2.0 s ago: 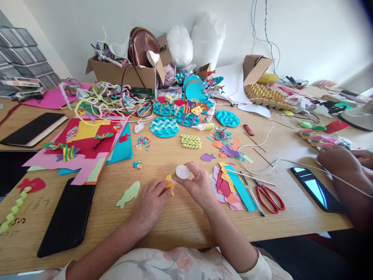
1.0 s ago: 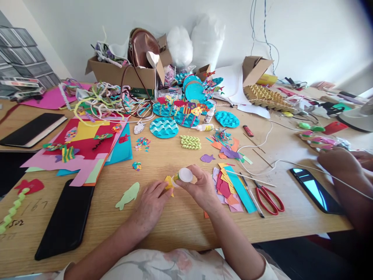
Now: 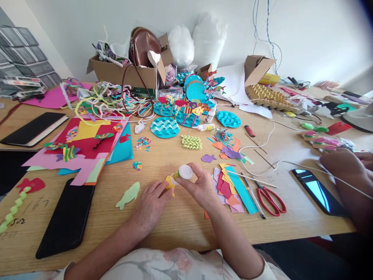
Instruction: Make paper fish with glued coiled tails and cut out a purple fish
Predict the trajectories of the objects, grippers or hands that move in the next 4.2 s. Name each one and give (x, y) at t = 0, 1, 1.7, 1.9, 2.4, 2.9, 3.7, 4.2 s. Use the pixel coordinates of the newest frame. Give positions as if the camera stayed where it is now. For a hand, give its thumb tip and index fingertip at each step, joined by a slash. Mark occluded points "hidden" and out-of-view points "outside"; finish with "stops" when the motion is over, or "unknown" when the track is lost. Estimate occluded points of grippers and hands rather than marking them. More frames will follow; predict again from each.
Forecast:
right hand: (176, 176)/(182, 177) (172, 173)/(179, 178) (178, 179)/(178, 170) (177, 179)/(176, 175) (177, 184)/(177, 173) (176, 179)/(179, 174) (175, 176)/(181, 179) (174, 177)/(180, 180)

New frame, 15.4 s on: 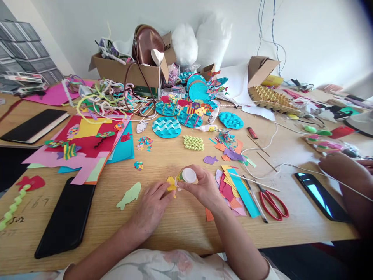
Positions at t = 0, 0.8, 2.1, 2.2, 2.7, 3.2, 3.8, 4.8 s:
white glue bottle with yellow label: (186, 176) (202, 166) (218, 150) (217, 150) (217, 143) stops
light green coiled paper strip: hidden hidden hidden hidden hidden hidden (190, 145) (187, 169)
left hand: (167, 197)/(176, 193) (164, 197)/(175, 193) (157, 198)/(173, 193) (158, 197)/(173, 192) (160, 195)/(173, 192) (160, 195)/(174, 192) (157, 197)/(175, 192) (163, 194)/(172, 190)
right hand: (177, 181)/(181, 179) (203, 167)/(204, 162) (219, 146)/(220, 149) (222, 146)/(221, 147) (237, 175)/(235, 180) (222, 171)/(220, 172) (197, 146)/(192, 147) (193, 174)/(191, 173)

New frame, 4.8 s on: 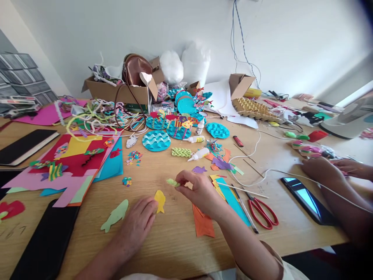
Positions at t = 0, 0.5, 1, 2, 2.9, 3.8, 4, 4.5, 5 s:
light green coiled paper strip: (173, 183) (170, 196) (168, 194) (169, 194) (169, 198) (166, 196) stops
left hand: (150, 211)/(159, 205) (161, 195)/(168, 195) (162, 194)/(168, 196) (164, 196)/(165, 194) (169, 198)/(165, 202) (163, 199)/(166, 201) (162, 199)/(165, 202) (154, 202)/(160, 202) (149, 205)/(163, 199)
right hand: (179, 187)/(177, 186) (174, 198)/(170, 197) (171, 197)/(169, 201) (172, 196)/(170, 197) (173, 197)/(170, 200) (171, 197)/(167, 201) (171, 198)/(166, 201) (172, 195)/(166, 197) (169, 196)/(164, 198)

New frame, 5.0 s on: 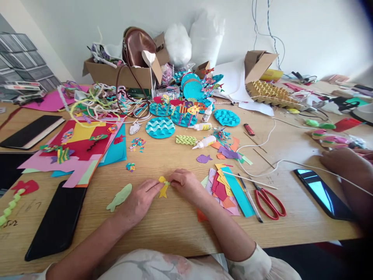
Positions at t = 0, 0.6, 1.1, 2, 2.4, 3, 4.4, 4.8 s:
left hand: (151, 190)/(166, 185) (159, 190)/(168, 186) (158, 193)/(166, 187) (158, 192)/(165, 186) (159, 191)/(166, 186) (158, 191)/(167, 188) (158, 190)/(168, 186) (156, 187)/(166, 183)
right hand: (172, 182)/(167, 184) (170, 182)/(166, 185) (170, 182)/(166, 184) (170, 184)/(165, 187) (169, 186)/(165, 187) stops

